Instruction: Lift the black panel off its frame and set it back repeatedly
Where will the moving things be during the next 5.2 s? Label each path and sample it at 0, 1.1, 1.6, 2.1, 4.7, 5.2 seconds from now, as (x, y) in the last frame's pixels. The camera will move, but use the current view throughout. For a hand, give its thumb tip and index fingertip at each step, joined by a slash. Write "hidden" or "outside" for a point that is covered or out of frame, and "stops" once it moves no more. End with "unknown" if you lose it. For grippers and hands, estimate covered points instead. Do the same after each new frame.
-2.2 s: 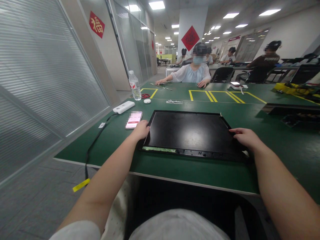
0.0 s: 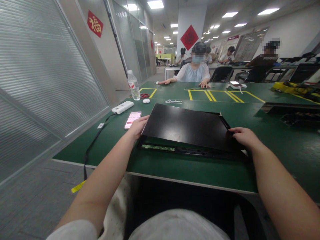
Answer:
flat black panel: (187, 126) (187, 122) (186, 120) (198, 121) hidden hidden
left hand: (155, 118)/(154, 115) (152, 118)/(153, 111) (147, 116)/(149, 109) (148, 116)/(151, 113) (156, 131)/(158, 128) (156, 131)/(158, 129)
right hand: (233, 138)/(227, 132) (228, 131)/(228, 129) (230, 126)/(231, 124) (242, 123)/(237, 123) unknown

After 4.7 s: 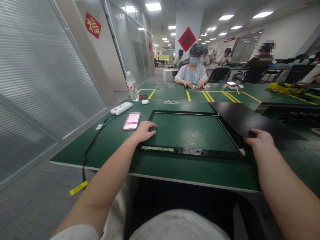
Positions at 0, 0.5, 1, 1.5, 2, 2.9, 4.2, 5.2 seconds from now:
flat black panel: hidden hidden (250, 118) (243, 114) (232, 109) (207, 100) (191, 122) (189, 125)
left hand: (155, 132)/(157, 129) (155, 132)/(157, 129) (155, 131)/(157, 128) (154, 127)/(156, 123) (151, 118)/(149, 114) (152, 118)/(146, 114) (156, 126)/(151, 120) (156, 127)/(151, 122)

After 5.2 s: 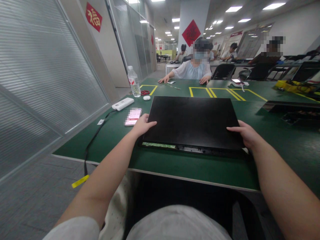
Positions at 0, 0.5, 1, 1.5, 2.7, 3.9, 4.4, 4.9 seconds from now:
left hand: (158, 124)/(152, 118) (158, 124)/(152, 119) (158, 124)/(153, 119) (158, 124)/(153, 119) (150, 119)/(149, 117) (153, 122)/(154, 118) stops
right hand: (225, 130)/(227, 123) (225, 131)/(226, 123) (225, 131)/(226, 124) (225, 131)/(227, 124) (232, 122)/(234, 117) (236, 122)/(238, 122) unknown

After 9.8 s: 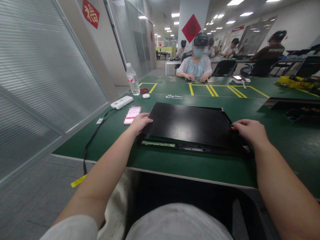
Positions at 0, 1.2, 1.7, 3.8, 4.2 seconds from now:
left hand: (153, 122)/(152, 116) (152, 120)/(151, 117) (154, 124)/(152, 123) (153, 123)/(152, 119) (150, 122)/(150, 121)

